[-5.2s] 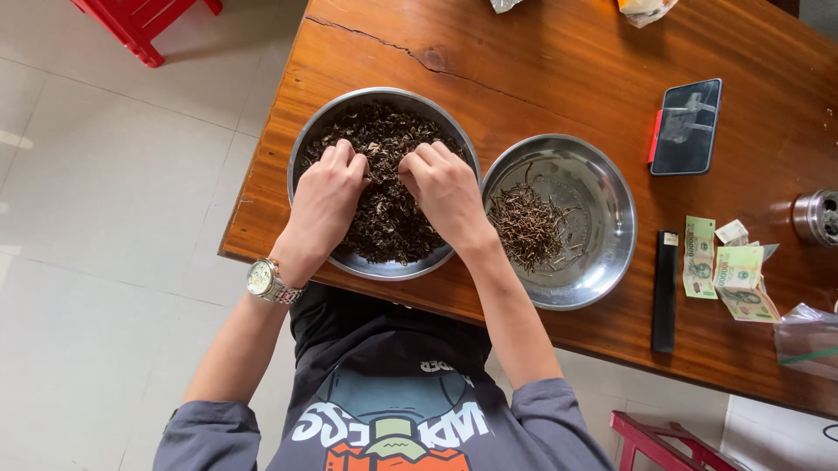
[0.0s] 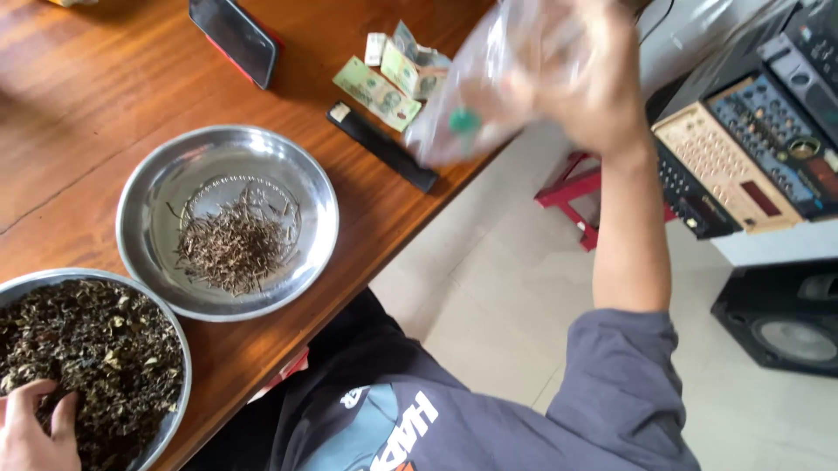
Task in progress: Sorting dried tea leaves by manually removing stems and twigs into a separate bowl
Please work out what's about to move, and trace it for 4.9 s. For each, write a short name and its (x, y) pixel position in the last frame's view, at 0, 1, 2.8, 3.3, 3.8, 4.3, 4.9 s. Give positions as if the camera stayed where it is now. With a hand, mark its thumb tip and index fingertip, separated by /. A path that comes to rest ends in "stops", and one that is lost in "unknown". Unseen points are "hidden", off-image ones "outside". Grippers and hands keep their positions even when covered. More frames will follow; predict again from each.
clear plastic bag with drink cup and green spoon: (504, 79) (381, 365) (507, 169) (484, 17) (482, 15) (407, 127) (407, 127)
left hand: (70, 395)/(49, 384) (73, 403)/(50, 391) (69, 408)/(54, 395) (66, 410)/(55, 402) (67, 416)/(52, 411) (95, 415)/(72, 423) (109, 421)/(89, 425)
right hand: (501, 89)/outside (379, 416)/(358, 432) (526, 182)/(552, 103) outside outside unknown

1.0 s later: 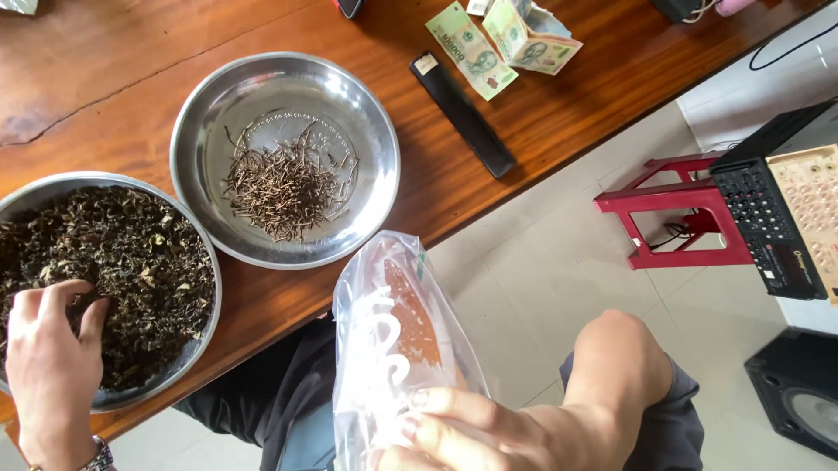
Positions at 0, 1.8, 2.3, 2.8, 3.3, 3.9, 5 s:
clear plastic bag with drink cup and green spoon: (399, 347) (628, 194) outside outside (512, 109) stops
left hand: (103, 305)/(84, 288) (100, 306)/(88, 290) (97, 307)/(88, 297) (95, 316)/(83, 307) (120, 326)/(98, 328) (132, 333)/(113, 331) (121, 317)/(100, 319)
right hand: (400, 438)/(375, 457) (647, 216)/(717, 122) outside outside unknown

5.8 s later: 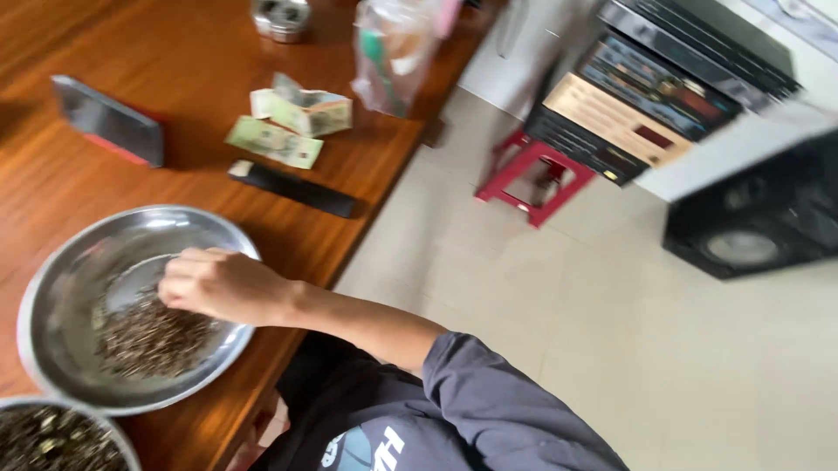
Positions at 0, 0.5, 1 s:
right hand: (165, 300)/(173, 297) (274, 270)/(273, 267) (279, 259)/(276, 249)

